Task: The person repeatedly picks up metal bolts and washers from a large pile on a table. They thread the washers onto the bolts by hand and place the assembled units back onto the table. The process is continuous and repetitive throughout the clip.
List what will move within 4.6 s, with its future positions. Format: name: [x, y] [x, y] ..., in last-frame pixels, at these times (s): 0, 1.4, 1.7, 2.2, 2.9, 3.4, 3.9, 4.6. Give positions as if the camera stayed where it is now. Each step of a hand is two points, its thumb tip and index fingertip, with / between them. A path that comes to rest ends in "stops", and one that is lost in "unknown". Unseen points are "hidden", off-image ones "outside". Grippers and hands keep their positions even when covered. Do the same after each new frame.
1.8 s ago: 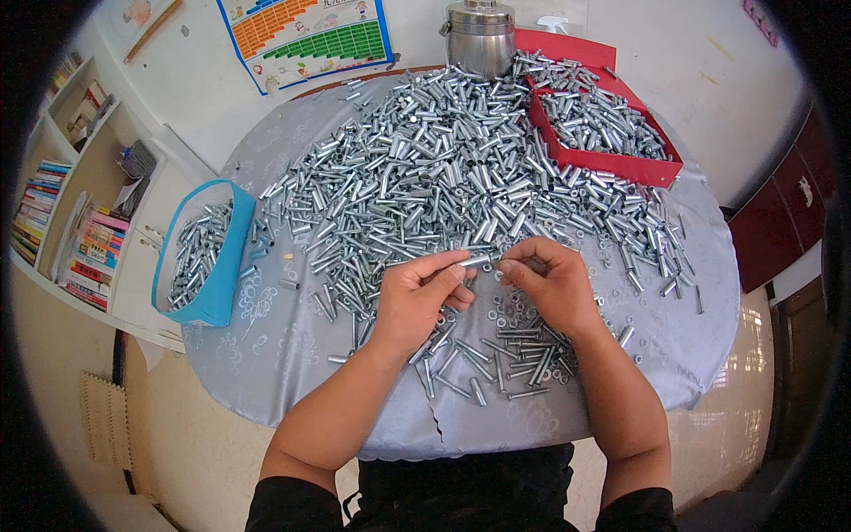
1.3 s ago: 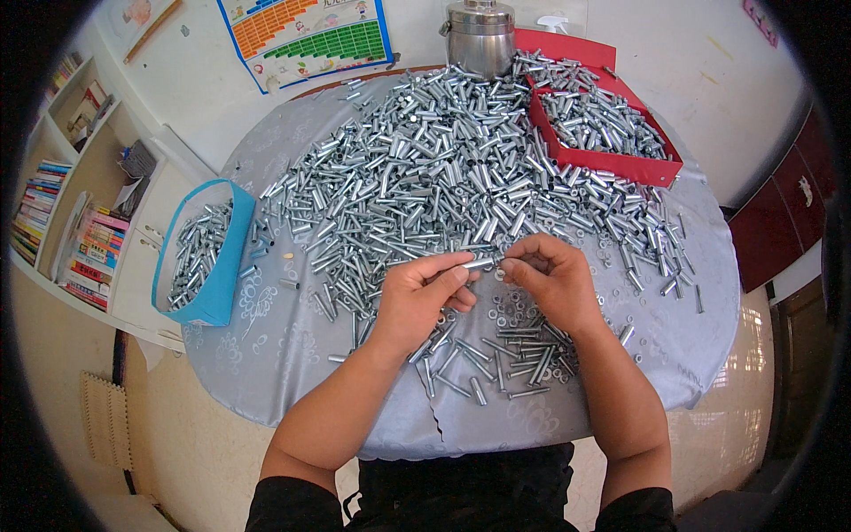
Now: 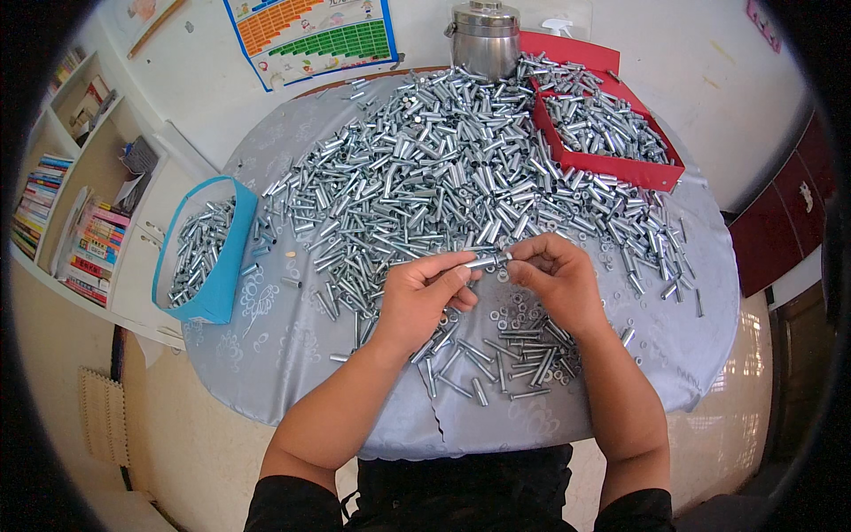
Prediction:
steel expansion bolt: [484, 262] [486, 267] [486, 266] [487, 266] [486, 267] [487, 269] [571, 173] hidden
left hand: [463, 271]/[472, 256] [468, 274]/[477, 259] [468, 273]/[477, 259] [466, 274]/[478, 259] [467, 273]/[477, 260] [466, 276]/[476, 263] [442, 255]/[446, 239] [437, 256]/[442, 240]
right hand: [513, 268]/[516, 258] [512, 268]/[513, 264] [512, 270]/[513, 275] [512, 263]/[509, 259] [507, 290]/[507, 275] [505, 275]/[501, 266] [610, 198]/[593, 191] [554, 234]/[553, 236]

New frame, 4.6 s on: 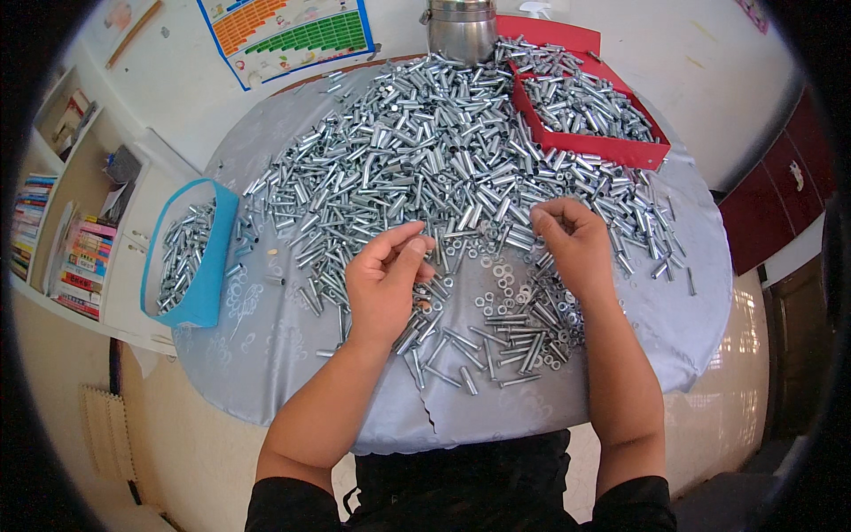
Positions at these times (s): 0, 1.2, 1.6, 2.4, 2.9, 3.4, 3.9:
steel expansion bolt: hidden hidden [439, 248] [450, 249] [455, 246] [470, 258] [460, 248]
steel bolt sleeve: hidden [522, 248] [510, 248] [481, 247] [488, 240] [475, 256] hidden
left hand: [417, 244]/[422, 228] [465, 291]/[466, 276] [446, 260]/[445, 242] [434, 251]/[437, 239] [439, 252]/[449, 240] [458, 271]/[465, 252] [444, 258]/[449, 241]
right hand: [538, 216]/[537, 218] [519, 257]/[522, 242] [514, 244]/[513, 229] [500, 250]/[497, 239] [506, 245]/[503, 233] [494, 263]/[491, 253] [511, 272]/[501, 265]

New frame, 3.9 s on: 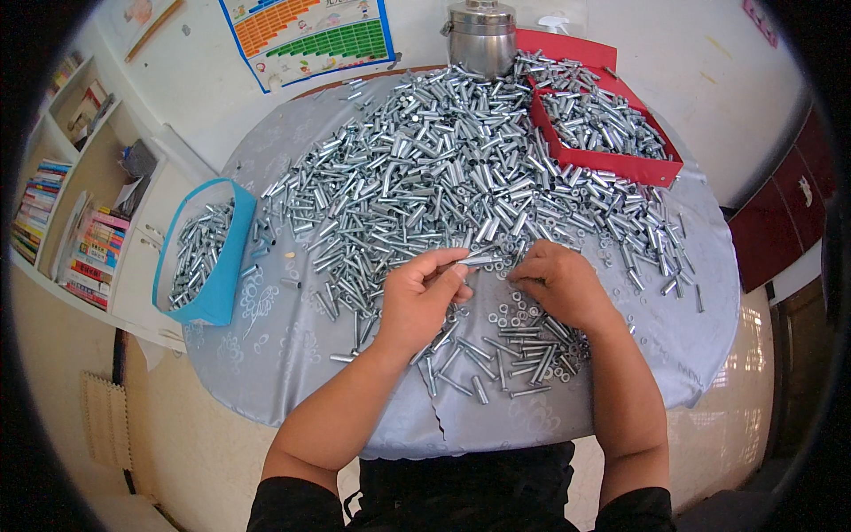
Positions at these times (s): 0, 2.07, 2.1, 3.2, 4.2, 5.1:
right hand: [524, 285]/[515, 278] [511, 267]/[515, 261] [508, 268]/[511, 262] [513, 284]/[508, 278] [507, 264]/[506, 257] [522, 265]/[521, 254]

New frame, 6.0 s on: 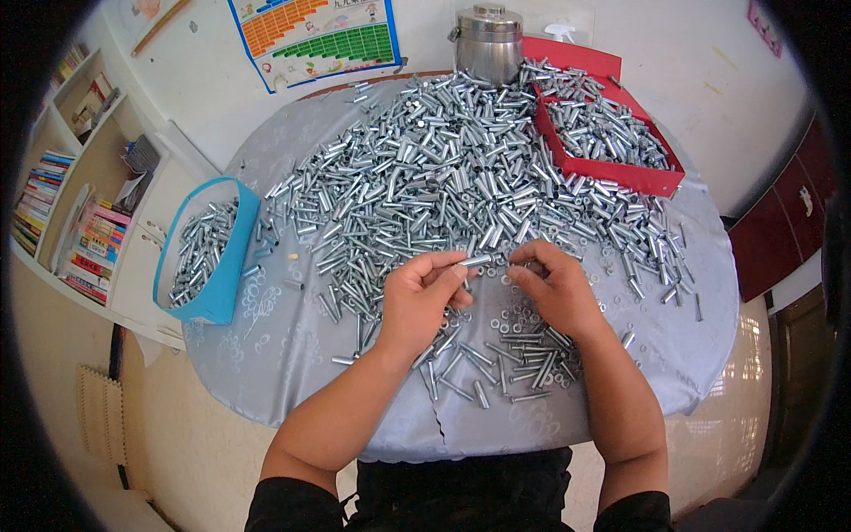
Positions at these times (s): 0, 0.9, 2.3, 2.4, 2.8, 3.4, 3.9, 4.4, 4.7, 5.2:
steel expansion bolt: [476, 261] [489, 273] [487, 270] [488, 270] [487, 270] [491, 270] hidden hidden hidden hidden
left hand: [461, 270]/[465, 258] [472, 279]/[478, 266] [470, 278]/[476, 265] [471, 277]/[476, 264] [469, 277]/[475, 264] [468, 282]/[471, 264] [440, 262]/[440, 238] [430, 255]/[431, 236] [450, 291]/[461, 279] [459, 315]/[462, 305]
right hand: [514, 276]/[515, 265] [512, 281]/[511, 273] [511, 266]/[509, 264] [511, 276]/[512, 278] [507, 272]/[507, 268] [512, 269]/[508, 272] [610, 209]/[594, 192] [580, 220]/[567, 221] [576, 222]/[563, 223] [545, 261]/[546, 253]

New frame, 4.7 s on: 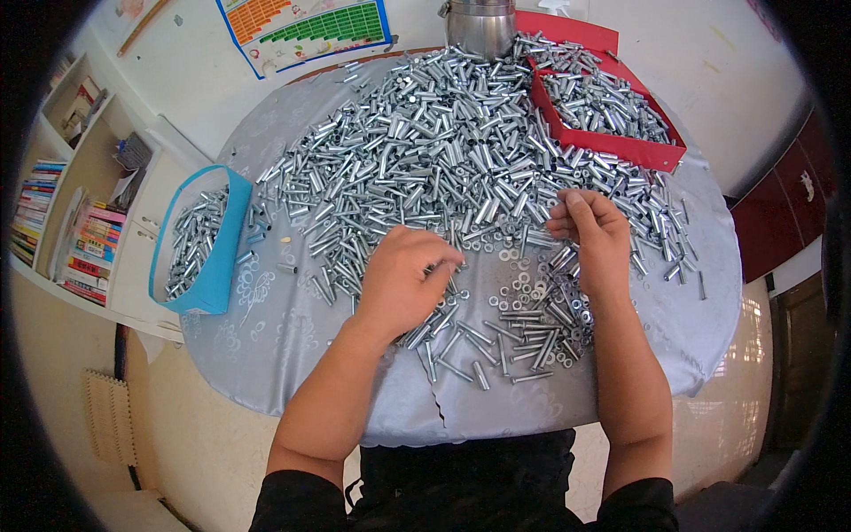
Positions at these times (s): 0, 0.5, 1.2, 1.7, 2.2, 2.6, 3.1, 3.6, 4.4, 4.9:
steel expansion bolt: hidden hidden hidden hidden [439, 236] [468, 232] [474, 241] [482, 253] [470, 233] [470, 234]
steel bolt sleeve: hidden hidden hidden hidden hidden [517, 225] [503, 235] [487, 252] hidden hidden
left hand: [445, 269]/[456, 256] [455, 294]/[458, 283] [457, 303]/[455, 289] [450, 278]/[441, 262] [435, 246]/[430, 239] [440, 237]/[446, 227] [451, 246]/[460, 235] [473, 263]/[479, 248] [453, 245]/[456, 231] [454, 245]/[457, 231]
right hand: [574, 196]/[561, 197] [543, 236]/[544, 228] [538, 252]/[540, 243] [536, 250]/[540, 244] [534, 242]/[537, 230] [534, 224]/[529, 217] [521, 237]/[518, 228] [507, 255]/[508, 248] [510, 260]/[514, 253] [513, 262]/[510, 253]

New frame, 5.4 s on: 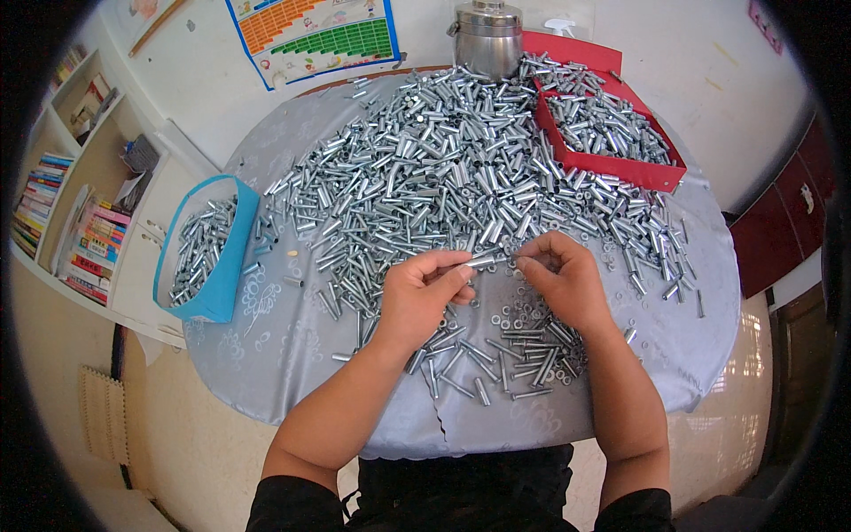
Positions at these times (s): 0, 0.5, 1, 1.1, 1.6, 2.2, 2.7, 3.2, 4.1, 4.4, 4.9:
right hand: [523, 265]/[526, 260] [512, 277]/[515, 266] [511, 280]/[507, 263] [510, 278]/[509, 264] [519, 276]/[513, 272] [522, 254]/[518, 251] [509, 272]/[510, 261] [511, 276]/[502, 266] [518, 270]/[514, 257] [515, 269]/[511, 254] [517, 274]/[517, 279]

